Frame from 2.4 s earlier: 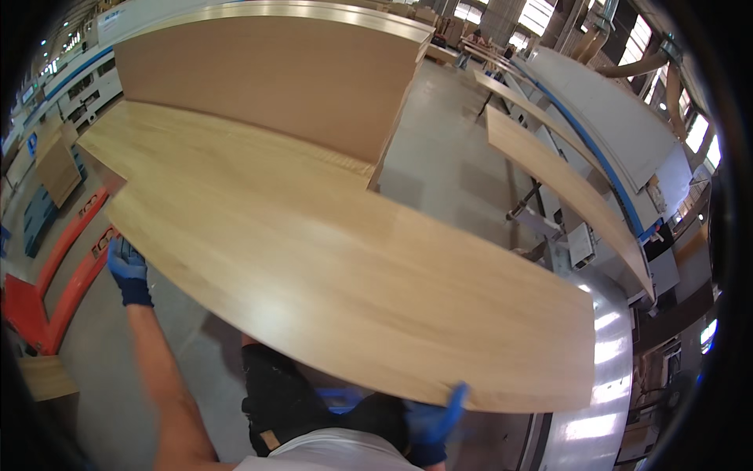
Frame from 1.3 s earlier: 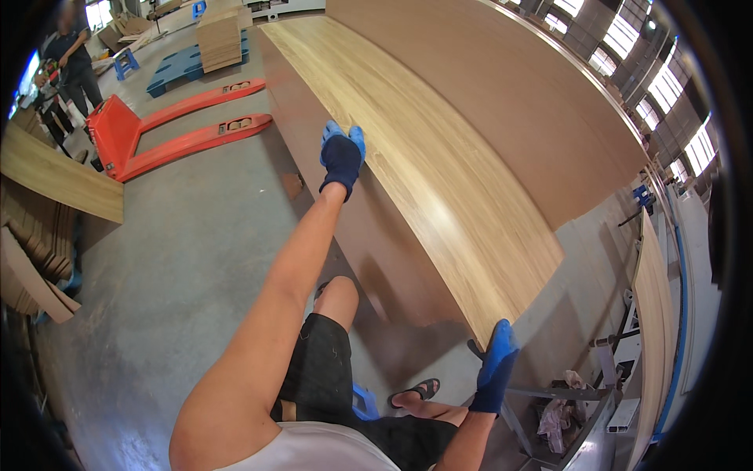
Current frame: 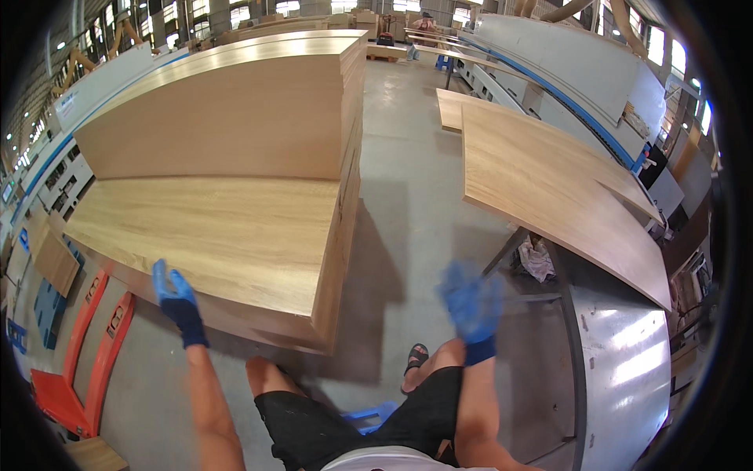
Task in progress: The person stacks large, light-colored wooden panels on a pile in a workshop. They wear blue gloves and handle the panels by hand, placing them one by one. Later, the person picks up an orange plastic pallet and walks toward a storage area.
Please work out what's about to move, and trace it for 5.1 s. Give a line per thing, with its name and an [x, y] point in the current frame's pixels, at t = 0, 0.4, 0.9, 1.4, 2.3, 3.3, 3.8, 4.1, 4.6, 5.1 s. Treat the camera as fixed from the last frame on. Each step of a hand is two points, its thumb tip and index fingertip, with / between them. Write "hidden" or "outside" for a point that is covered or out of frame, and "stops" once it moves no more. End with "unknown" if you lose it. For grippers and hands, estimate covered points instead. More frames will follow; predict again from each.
light wooden panel: [553, 194] [558, 191] [500, 284] [393, 332] [249, 239] [204, 234] [205, 225] stops
light wooden panel: [553, 139] [553, 139] [553, 139] [553, 139] [553, 139] [553, 139] [553, 139] [576, 198] [542, 251] [497, 306]
left hand: [171, 271]/[161, 261] [387, 307]/[385, 285] [503, 375]/[485, 346] [237, 365]/[244, 354] [197, 282]/[187, 279] [151, 261]/[155, 268] [278, 350]/[282, 355] [357, 366]/[359, 363] [500, 344]/[488, 315] [282, 364]/[296, 357]
right hand: [497, 278]/[470, 261] [591, 217]/[573, 209] [563, 345]/[571, 326] [479, 414]/[471, 394] [304, 391]/[287, 375] [337, 278]/[336, 281] [556, 237]/[532, 218] [569, 223]/[553, 212] [594, 309]/[575, 289] [419, 380]/[409, 361]

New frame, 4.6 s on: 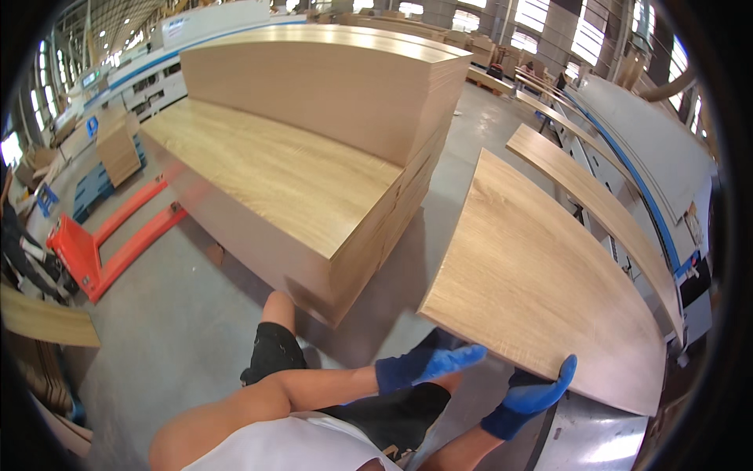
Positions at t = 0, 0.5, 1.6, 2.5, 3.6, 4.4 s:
light wooden panel: [547, 283] [492, 311] [302, 203] [257, 166] [307, 154] [307, 154]
light wooden panel: [602, 210] [602, 210] [602, 210] [602, 210] [602, 210] [524, 355]
left hand: [478, 348]/[480, 324] [290, 285]/[304, 286] [233, 203]/[230, 196] [204, 167]/[198, 178] [271, 269]/[275, 276] [422, 392]/[433, 378]
right hand: [576, 359]/[568, 338] [395, 354]/[395, 337] [276, 315]/[277, 294] [370, 247]/[365, 269] [537, 278]/[517, 249] [516, 442]/[520, 419]

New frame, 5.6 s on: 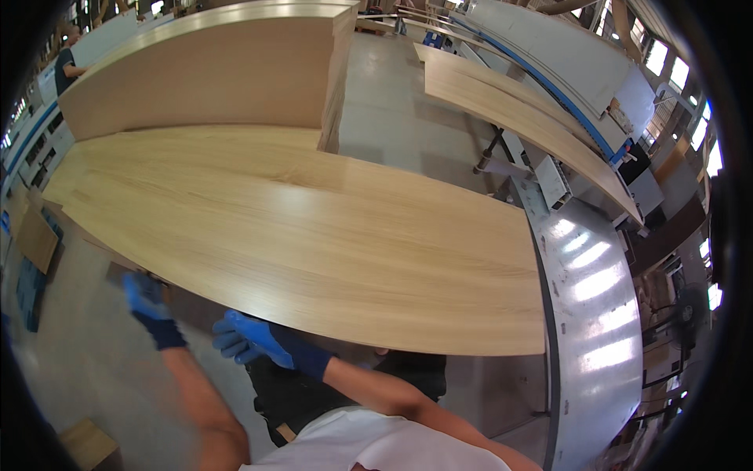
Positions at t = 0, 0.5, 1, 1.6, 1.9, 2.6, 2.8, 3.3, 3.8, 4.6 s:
light wooden panel: [300, 241] [269, 205] [221, 177] [204, 173] [191, 173] [144, 151] stops
light wooden panel: [535, 127] [535, 127] [535, 127] [535, 127] [535, 127] [540, 188] [549, 178] [478, 179] [415, 229] [288, 255]
left hand: [132, 275]/[140, 265] [147, 238]/[151, 234] [106, 210]/[113, 213] [105, 212]/[108, 211] [114, 208]/[117, 210] [464, 179]/[464, 178] [510, 158]/[504, 157] [276, 171]/[289, 165] [204, 304]/[210, 273] [83, 252]/[93, 244]
right hand: [247, 321]/[235, 334] [470, 279]/[449, 274] [343, 221]/[340, 235] [292, 215]/[300, 239] [275, 212]/[283, 232] [572, 231]/[555, 211] [591, 235]/[571, 220] [595, 278]/[585, 265] [594, 313]/[584, 295] [363, 343]/[341, 329]

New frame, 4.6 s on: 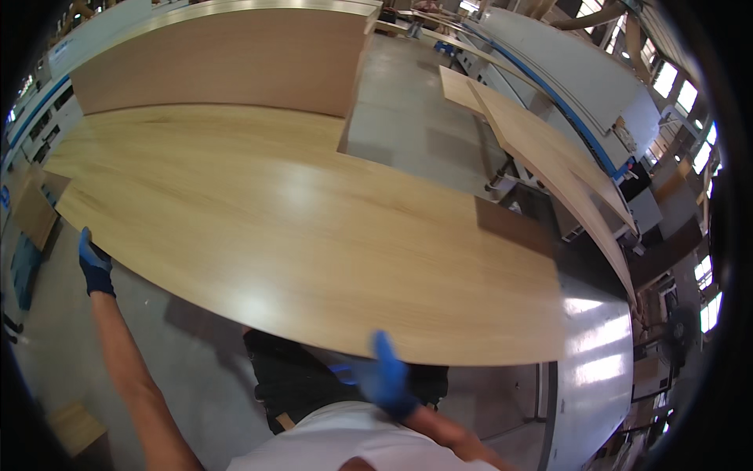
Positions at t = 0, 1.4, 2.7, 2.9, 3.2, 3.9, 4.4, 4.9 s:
light wooden panel: [306, 241] [145, 120] [145, 120] [145, 120] [145, 120] hidden hidden hidden
light wooden panel: [555, 186] [555, 186] [381, 235] [333, 230] [278, 213] [209, 152] [208, 146] [221, 134]
left hand: [87, 228]/[96, 221] [146, 182]/[139, 170] [115, 225]/[128, 219] [72, 237]/[87, 225] [120, 214]/[127, 204] [121, 177]/[122, 192] [105, 180]/[108, 197] [101, 191]/[96, 193]
right hand: [377, 332]/[354, 318] [442, 229]/[425, 214] [593, 307]/[587, 293] [531, 332]/[527, 315] [255, 295]/[237, 289] [339, 199]/[343, 209] [303, 203]/[318, 218] [427, 164]/[406, 164]

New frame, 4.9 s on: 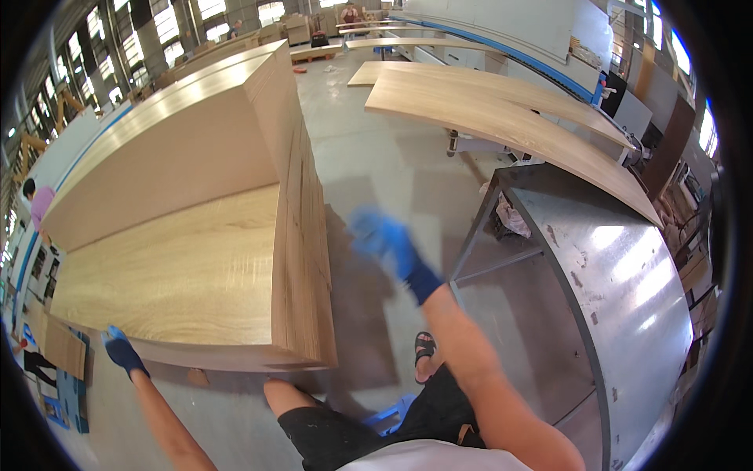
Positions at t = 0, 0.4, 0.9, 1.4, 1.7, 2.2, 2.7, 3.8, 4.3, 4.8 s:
light wooden panel: [518, 127] [540, 134] [534, 292] [396, 340] [282, 357] [234, 287] [180, 273] [173, 267] stops
light wooden panel: [500, 89] [500, 89] [500, 89] [500, 89] [500, 89] [500, 89] [500, 89] [535, 197] [505, 297] [312, 394]
left hand: [114, 322]/[112, 324] [173, 338]/[159, 321] [393, 379]/[416, 356] [222, 384]/[227, 378] [104, 378]/[108, 364] [163, 344]/[152, 346] [130, 310]/[119, 317] [354, 357]/[357, 345] [389, 382]/[400, 355] [123, 366]/[130, 350]
right hand: [387, 211]/[369, 217] [501, 123]/[487, 121] [571, 328]/[559, 304] [600, 331]/[580, 314] [540, 341]/[523, 322] [307, 436]/[287, 423] [319, 280]/[312, 286] [515, 247]/[501, 233] [534, 322]/[519, 300] [601, 329]/[588, 305]

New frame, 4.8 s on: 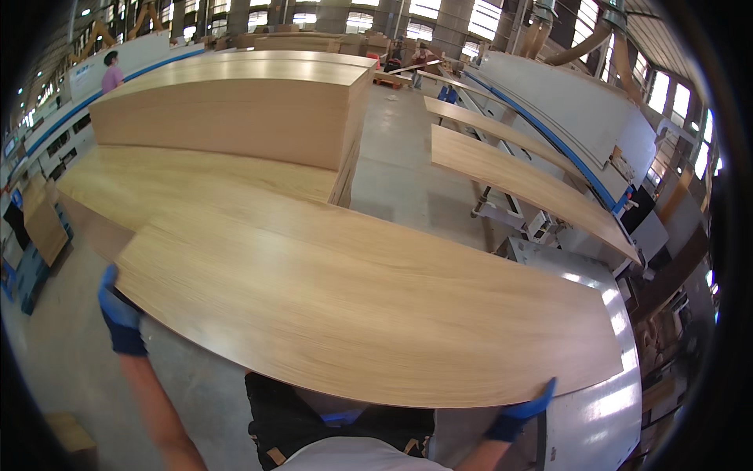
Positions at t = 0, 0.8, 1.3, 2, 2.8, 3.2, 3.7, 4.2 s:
light wooden panel: [365, 300] [221, 217] [201, 201] [212, 195] [212, 195] [212, 195] [212, 195] hidden
light wooden panel: [535, 185] [535, 185] [535, 185] [535, 185] [528, 312] [491, 300] [341, 274] [241, 209]
left hand: [111, 269]/[124, 258] [148, 239]/[141, 235] [131, 220]/[129, 223] [216, 309]/[220, 309] [387, 349]/[396, 339] [297, 331]/[312, 323] [65, 232]/[76, 224] [147, 234]/[145, 229]
right hand: [551, 378]/[544, 359] [388, 307]/[362, 307] [299, 255]/[316, 267] [471, 288]/[458, 276] [492, 362]/[482, 350] [563, 372]/[555, 356] [413, 357]/[394, 346] [355, 329]/[335, 325]

